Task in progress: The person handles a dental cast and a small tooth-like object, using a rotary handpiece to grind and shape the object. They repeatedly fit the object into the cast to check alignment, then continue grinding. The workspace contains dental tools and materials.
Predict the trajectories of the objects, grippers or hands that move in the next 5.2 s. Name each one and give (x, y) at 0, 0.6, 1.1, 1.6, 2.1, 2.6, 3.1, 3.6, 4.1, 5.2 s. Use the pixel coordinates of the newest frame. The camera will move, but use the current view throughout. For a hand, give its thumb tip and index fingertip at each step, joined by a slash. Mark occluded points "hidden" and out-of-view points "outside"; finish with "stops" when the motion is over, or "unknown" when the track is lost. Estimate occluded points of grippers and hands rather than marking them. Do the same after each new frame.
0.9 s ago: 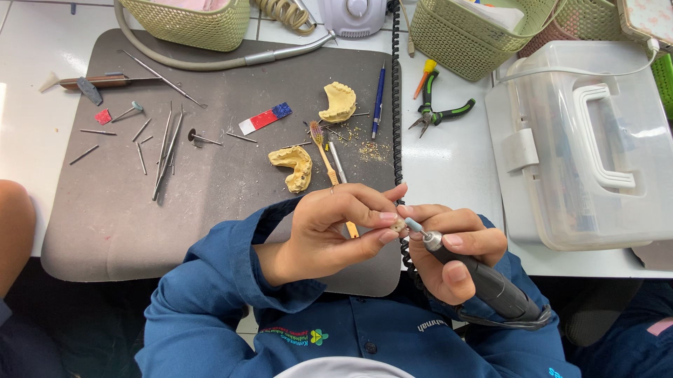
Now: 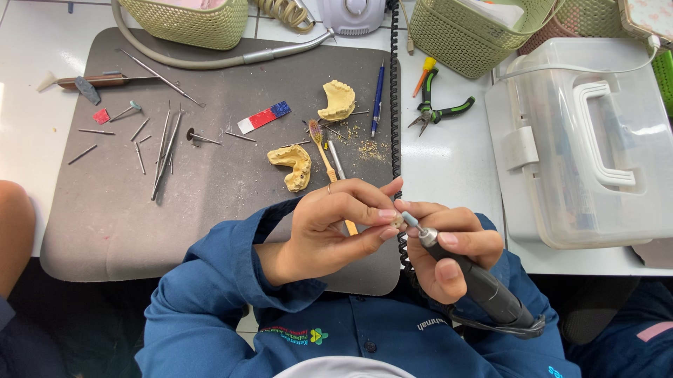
right hand: (453, 262)/(451, 236) (456, 268)/(451, 245) (455, 269)/(452, 246) (451, 272)/(448, 247) (451, 272)/(449, 247) (460, 266)/(454, 243) (452, 269)/(447, 244) (450, 272)/(448, 248) (437, 272)/(443, 252) (442, 269)/(444, 246)

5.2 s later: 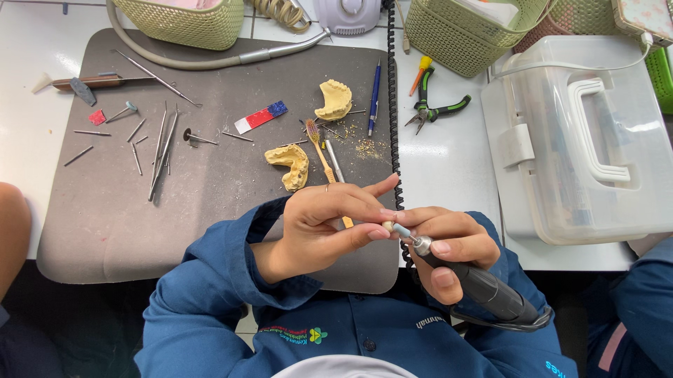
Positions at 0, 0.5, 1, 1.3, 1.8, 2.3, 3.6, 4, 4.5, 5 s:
black rotary handpiece: (477, 285) (479, 284) (471, 293) (473, 290) (470, 293) (471, 290) (454, 282) (452, 282) (449, 280) (444, 280)
small ivory tooth crown: (388, 226) (390, 223) (388, 227) (390, 228) (390, 231) (385, 220) (389, 213) (388, 209) (386, 204) (384, 202)
left hand: (380, 233)/(383, 222) (383, 235)/(386, 219) (381, 240)/(380, 221) (380, 239)/(382, 222) (383, 240)/(380, 231) (368, 226)/(384, 204) (377, 216)/(387, 202) (376, 211)/(386, 199) (375, 207)/(384, 194) (374, 206)/(380, 193)
right hand: (439, 267)/(441, 244) (448, 268)/(447, 243) (440, 273)/(444, 247) (443, 270)/(445, 245) (438, 273)/(441, 248) (446, 273)/(446, 247) (430, 261)/(431, 236) (425, 259)/(427, 234) (419, 248)/(424, 226) (417, 252)/(424, 229)

